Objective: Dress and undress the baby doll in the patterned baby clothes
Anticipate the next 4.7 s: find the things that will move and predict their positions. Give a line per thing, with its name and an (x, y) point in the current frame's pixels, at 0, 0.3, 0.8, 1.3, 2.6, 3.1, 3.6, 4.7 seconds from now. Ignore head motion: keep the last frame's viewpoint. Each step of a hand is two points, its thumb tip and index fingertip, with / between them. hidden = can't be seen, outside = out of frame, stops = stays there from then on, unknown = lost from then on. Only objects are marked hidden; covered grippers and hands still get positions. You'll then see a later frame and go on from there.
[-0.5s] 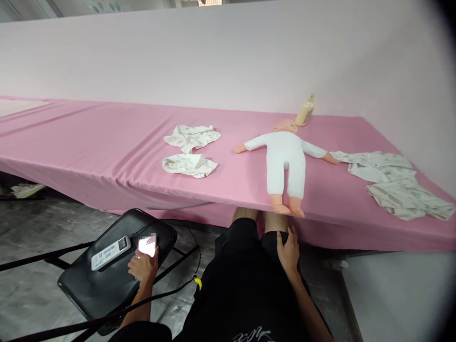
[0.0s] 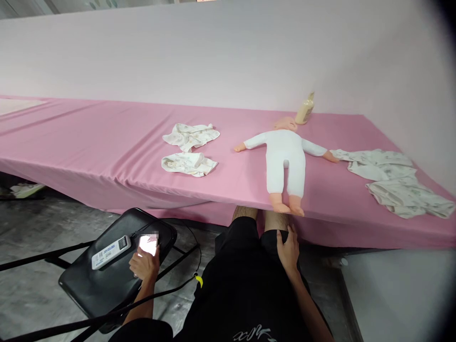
patterned baby shirt: (190, 136) (190, 136) (190, 136) (190, 136) (190, 136) (196, 148) (207, 170) (248, 194)
patterned baby pants: (189, 164) (189, 164) (189, 164) (189, 164) (146, 156) (151, 155) stops
black smartphone: (148, 247) (148, 247) (144, 254) (139, 264) stops
right hand: (280, 232)/(288, 225) (280, 232)/(288, 225) (280, 232)/(288, 226) (280, 231)/(287, 225) (281, 232)/(288, 226) (281, 231)/(288, 226) (262, 227)/(267, 210) (331, 186)/(331, 197)

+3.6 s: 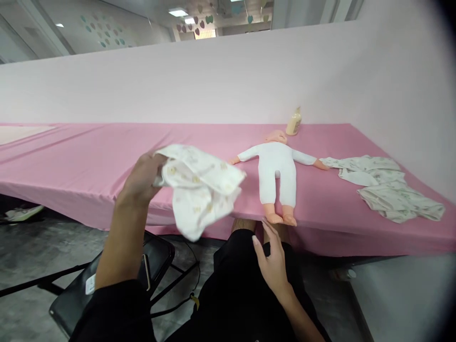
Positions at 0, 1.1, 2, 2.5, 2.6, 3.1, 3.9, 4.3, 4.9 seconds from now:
patterned baby shirt: (201, 185) (234, 206) (259, 212) (234, 215) (228, 199) (220, 218) (235, 229) (240, 240) (203, 211)
left hand: (169, 156)/(176, 160) (157, 169)/(160, 167) (283, 268)/(270, 238) (218, 194)/(233, 203) (206, 190)/(224, 192) (188, 244)/(236, 237) (199, 200)/(207, 202) (207, 208)/(209, 226) (138, 185)/(158, 189)
right hand: (257, 239)/(261, 222) (306, 198)/(308, 207) (246, 154)/(266, 200) (258, 262)/(268, 235) (252, 275)/(262, 261) (230, 231)/(239, 199) (284, 224)/(270, 215) (286, 230)/(279, 228) (265, 192)/(264, 195)

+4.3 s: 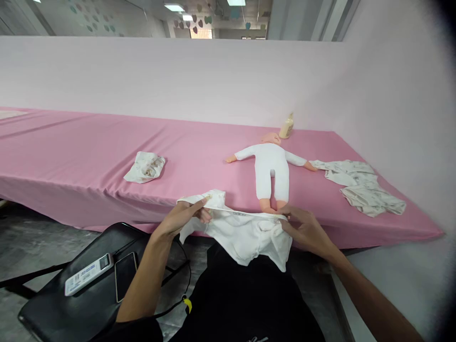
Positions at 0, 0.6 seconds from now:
patterned baby shirt: (239, 231) (206, 200)
left hand: (208, 200)/(209, 218) (148, 172)/(167, 178)
right hand: (282, 220)/(275, 219) (264, 185)/(263, 189)

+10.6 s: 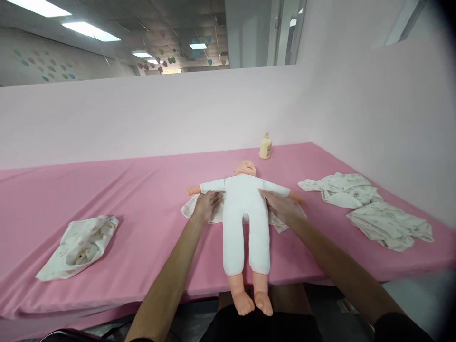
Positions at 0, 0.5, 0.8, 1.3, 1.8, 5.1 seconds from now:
patterned baby shirt: (219, 210) (217, 208) (216, 207) (214, 206) (215, 211) (269, 207)
right hand: (261, 189)/(258, 194) (224, 189)/(222, 176) (220, 192)/(219, 184) (220, 189)/(219, 182) (198, 197)/(197, 191) (283, 196)/(284, 200)

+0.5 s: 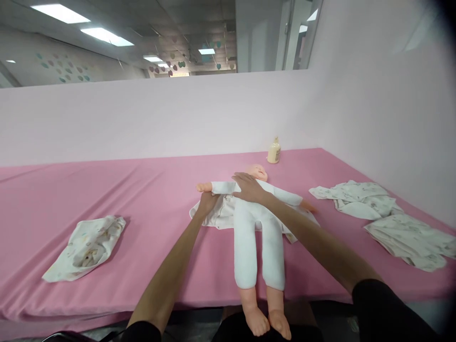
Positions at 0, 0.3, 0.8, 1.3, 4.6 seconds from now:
patterned baby shirt: (225, 213) (224, 212) (222, 211) (223, 215) (280, 214)
right hand: (233, 193)/(231, 179) (229, 196)/(228, 187) (229, 193)/(228, 185) (207, 201)/(206, 194) (295, 204)/(296, 207)

